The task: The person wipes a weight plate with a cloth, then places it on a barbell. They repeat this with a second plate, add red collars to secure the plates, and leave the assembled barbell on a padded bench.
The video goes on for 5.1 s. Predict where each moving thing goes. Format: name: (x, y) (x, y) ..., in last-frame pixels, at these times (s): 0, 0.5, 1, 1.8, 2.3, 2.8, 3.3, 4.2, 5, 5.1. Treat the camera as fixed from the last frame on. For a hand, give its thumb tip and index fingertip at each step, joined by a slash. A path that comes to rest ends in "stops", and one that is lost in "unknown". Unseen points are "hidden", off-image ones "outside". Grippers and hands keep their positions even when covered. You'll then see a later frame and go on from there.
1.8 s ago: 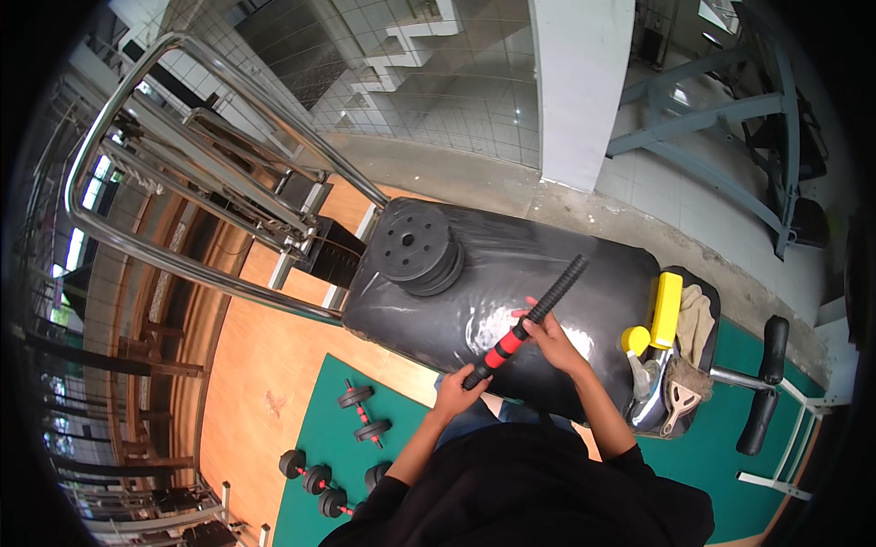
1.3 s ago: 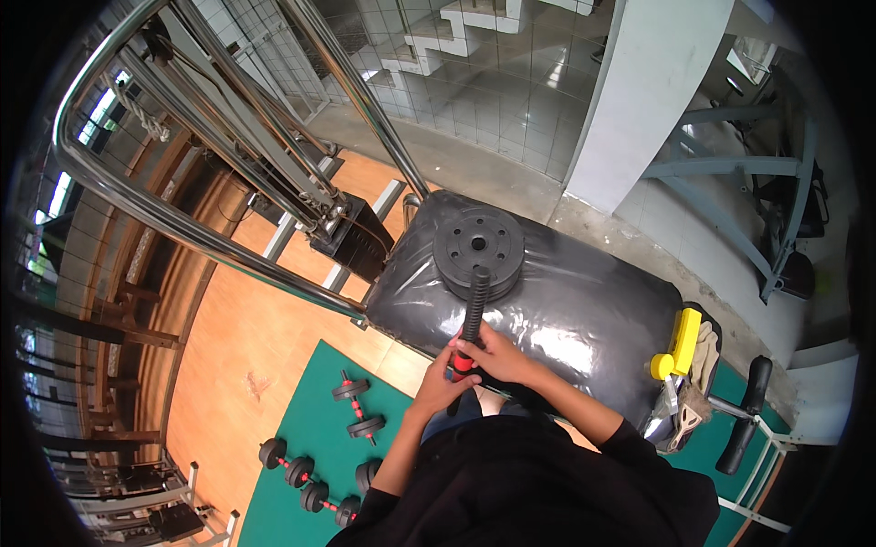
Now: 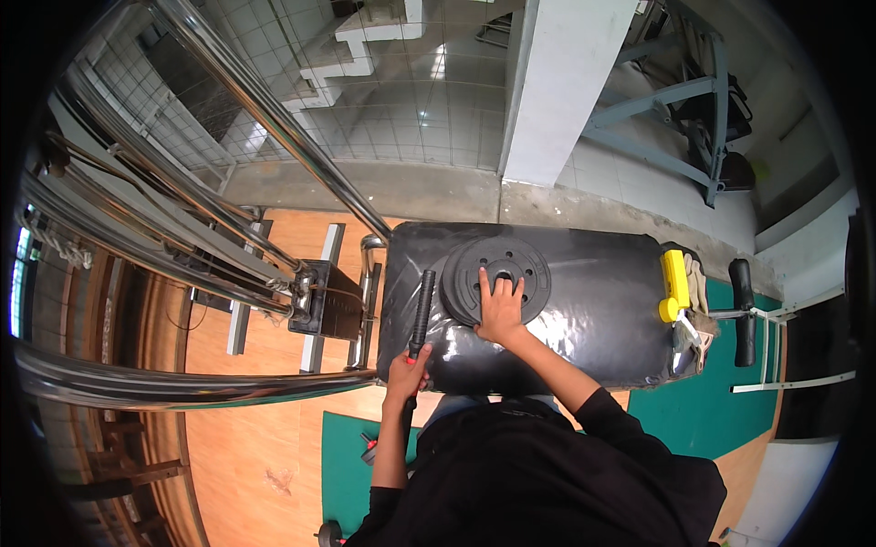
black and red dumbbell bar: (412, 368) (448, 391) (537, 368) (571, 338) (596, 318) (593, 312) (591, 316) (587, 320) (588, 319) (581, 325)
black weight plate: (502, 278) (553, 312) (637, 304) (645, 297) (645, 303) (634, 303) (631, 304) (627, 308) (628, 303) (621, 308)
left hand: (428, 344)/(425, 364) (453, 366)/(457, 391) (562, 343)/(546, 371) (597, 311)/(582, 336) (615, 301)/(604, 309) (619, 294)/(607, 304) (526, 277)/(504, 266) (506, 299)/(467, 268) (584, 331)/(573, 327) (571, 338)/(560, 333)
right hand: (476, 327)/(486, 268) (558, 357)/(556, 304) (641, 313)/(635, 293) (641, 328)/(641, 289) (651, 353)/(648, 296) (644, 309)/(642, 302) (649, 304)/(644, 303) (644, 307)/(642, 307) (634, 299)/(633, 298) (619, 301)/(620, 300)

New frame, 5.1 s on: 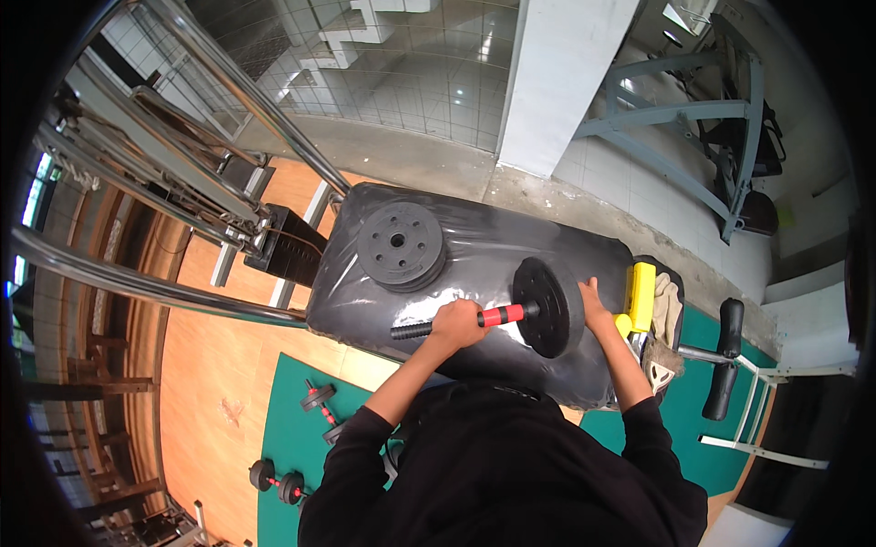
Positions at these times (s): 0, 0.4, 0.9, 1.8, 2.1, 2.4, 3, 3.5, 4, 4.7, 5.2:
black and red dumbbell bar: (501, 316) (447, 320) (442, 329) (438, 333) (432, 334) (432, 330) (432, 330) (464, 313) (521, 305) stops
black weight plate: (545, 308) (488, 302) (492, 287) (492, 305) (483, 310) (477, 316) (476, 317) (512, 305) (563, 316) stops
black weight plate: (397, 241) (397, 241) (404, 241) (452, 205) (538, 239) (529, 286) (495, 305) (539, 303) (592, 320) stops
left hand: (486, 327)/(477, 319) (435, 334)/(424, 328) (440, 334)/(431, 332) (430, 343)/(421, 334) (428, 344)/(418, 336) (426, 340)/(417, 331) (427, 341)/(418, 334) (454, 322)/(446, 312) (504, 309)/(499, 298) (413, 258)/(396, 235) (408, 298)/(400, 247)
right hand: (562, 304)/(564, 303) (512, 296)/(509, 284) (405, 296)/(394, 245) (463, 210)/(460, 188) (535, 249)/(547, 230) (527, 296)/(549, 268) (525, 310)/(517, 284) (543, 306)/(547, 298) (579, 325)/(580, 321) stops

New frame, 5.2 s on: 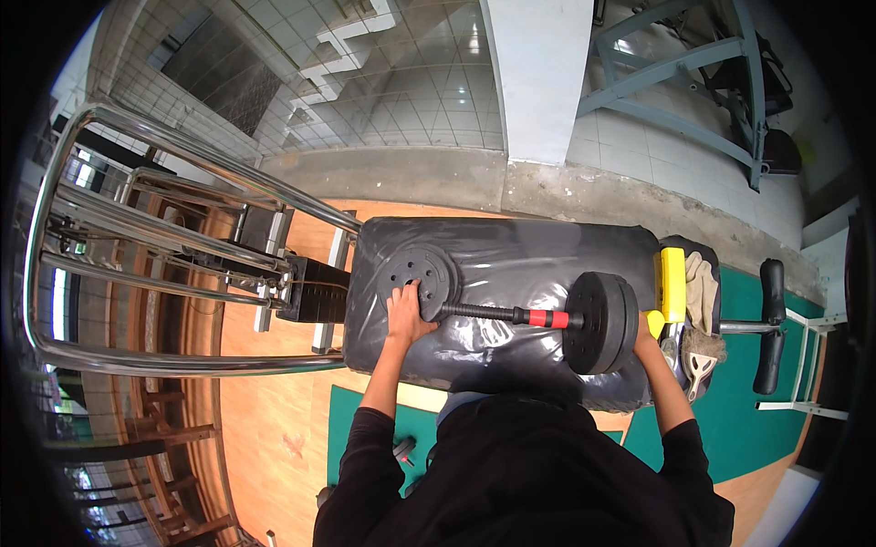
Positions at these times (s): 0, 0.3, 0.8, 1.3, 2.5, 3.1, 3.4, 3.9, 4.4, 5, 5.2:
black and red dumbbell bar: (547, 319) (547, 319) (546, 316) (560, 313) (568, 321) (558, 313) (549, 309) (548, 304) (542, 311) (546, 312) (550, 315)
black weight plate: (416, 280) (432, 326) (494, 358) (431, 370) stops
black weight plate: (453, 273) (453, 273) (453, 273) (453, 273) (406, 278) (391, 292) (410, 312) (449, 311) (510, 306) (462, 323) (495, 309)
left hand: (434, 328)/(416, 281) (456, 366)/(438, 320) (492, 403)/(507, 359) (446, 412)/(442, 364) (431, 281)/(412, 282) (424, 274)/(396, 274) (436, 283)/(406, 274) (459, 281)/(427, 276) (515, 307)/(489, 288) (496, 330)/(478, 299) (456, 330)/(451, 324)
right hand: (612, 326)/(614, 323) (609, 326)/(612, 321) (614, 323)/(615, 317) (629, 324)/(632, 316) (632, 323)/(632, 314) (619, 317)/(618, 311) (612, 315)/(612, 308) (607, 325)/(608, 314) (598, 341)/(600, 326) (601, 341)/(606, 329) (603, 341)/(607, 328)

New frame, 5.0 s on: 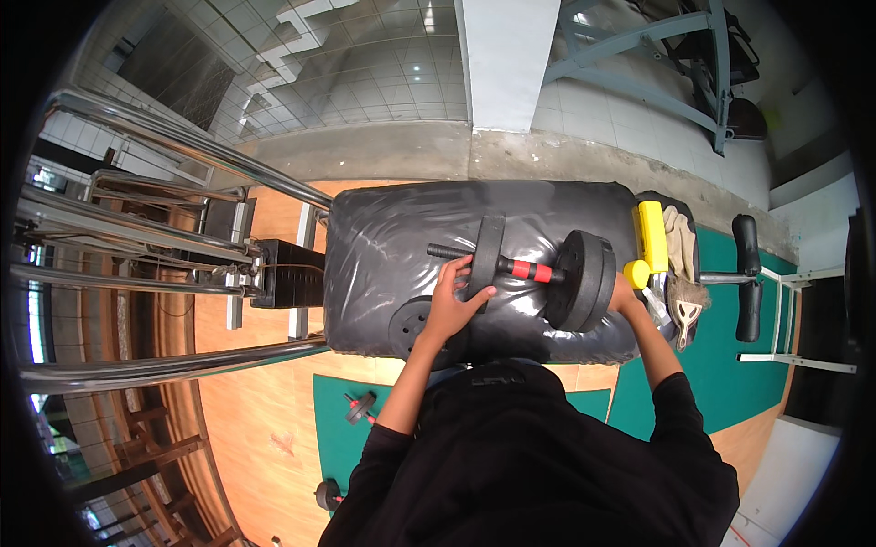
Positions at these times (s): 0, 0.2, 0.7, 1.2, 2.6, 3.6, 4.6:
black and red dumbbell bar: (531, 271) (535, 273) (532, 280) (523, 297) (527, 296) (508, 290) (450, 277)
black weight plate: (574, 279) (576, 280) (574, 287) (567, 302) (571, 302) (557, 289) (494, 272)
black weight plate: (604, 283) (608, 284) (606, 290) (598, 304) (605, 302) (584, 288) (519, 275)
black weight plate: (416, 328) (416, 328) (429, 336) (419, 343) (437, 255) (433, 294) (383, 270)
black weight plate: (485, 260) (489, 266) (485, 270) (471, 289) (465, 287) (459, 294) (407, 274)
left hand: (490, 287)/(468, 257) (447, 292)/(441, 287) (426, 340)/(390, 353) (406, 346)/(395, 355) (440, 260)/(421, 267) (419, 297)/(419, 291) (374, 274)/(376, 261)
right hand: (589, 295)/(592, 284) (591, 295)/(593, 283) (590, 300)/(594, 292) (587, 310)/(597, 311) (591, 307)/(597, 305) (577, 291)/(583, 288) (534, 271)/(532, 265)

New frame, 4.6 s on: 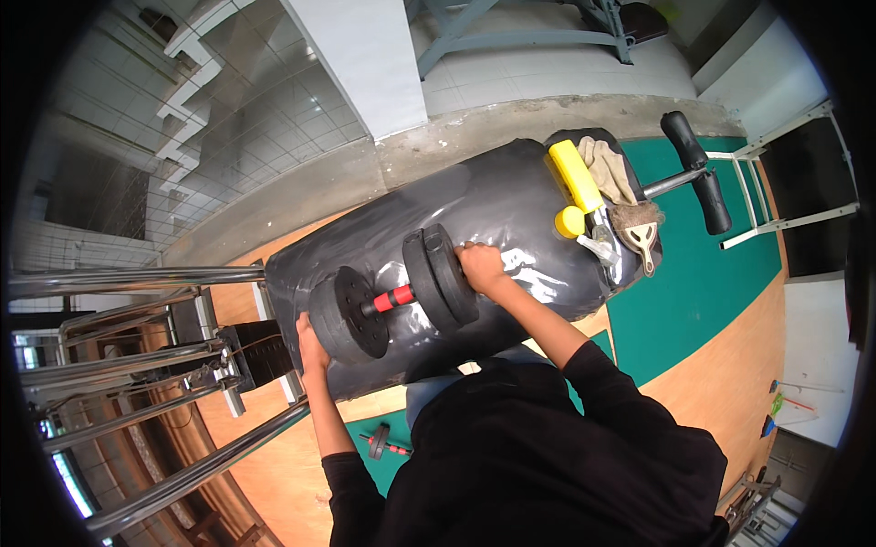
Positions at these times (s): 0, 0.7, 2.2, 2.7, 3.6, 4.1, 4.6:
black and red dumbbell bar: (391, 299) (395, 287) (396, 299) (396, 299) (383, 284) (382, 304) (382, 304)
black weight plate: (428, 280) (434, 274) (433, 287) (433, 287) (415, 257) (418, 287) (418, 287)
black weight plate: (452, 273) (454, 268) (454, 282) (454, 282) (436, 247) (442, 274) (442, 274)
black weight plate: (327, 320) (335, 309) (325, 319) (325, 319) (319, 298) (320, 317) (320, 317)
left hand: (323, 325)/(320, 312) (360, 299)/(304, 296) (310, 339)/(302, 333) (317, 370)/(335, 362) (350, 307)/(296, 293) (351, 317)/(301, 308) (367, 337)/(332, 317)
right hand: (468, 263)/(464, 256) (471, 257)/(466, 251) (502, 283)/(497, 252) (500, 343)/(509, 315) (407, 286)/(444, 233) (419, 307)/(452, 253) (452, 315)/(493, 269)

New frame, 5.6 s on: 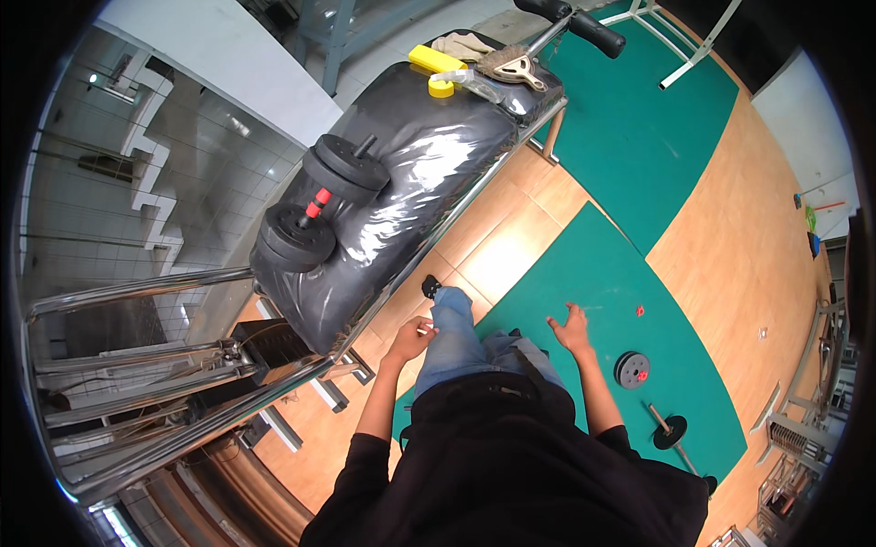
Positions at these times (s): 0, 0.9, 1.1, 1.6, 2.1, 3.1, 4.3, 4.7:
left hand: (436, 330)/(430, 323) (534, 291)/(529, 287) (549, 283)/(544, 282) (564, 262)/(558, 261) (606, 306)/(598, 303) (623, 344)/(616, 341) (624, 316)/(630, 309) (628, 315)/(633, 308)
right hand: (549, 320)/(570, 302) (577, 373)/(593, 368) (600, 359)/(615, 355) (630, 312)/(640, 299) (655, 323)/(658, 303) (654, 356)/(656, 341) (623, 380)/(633, 379) (628, 376)/(634, 376)

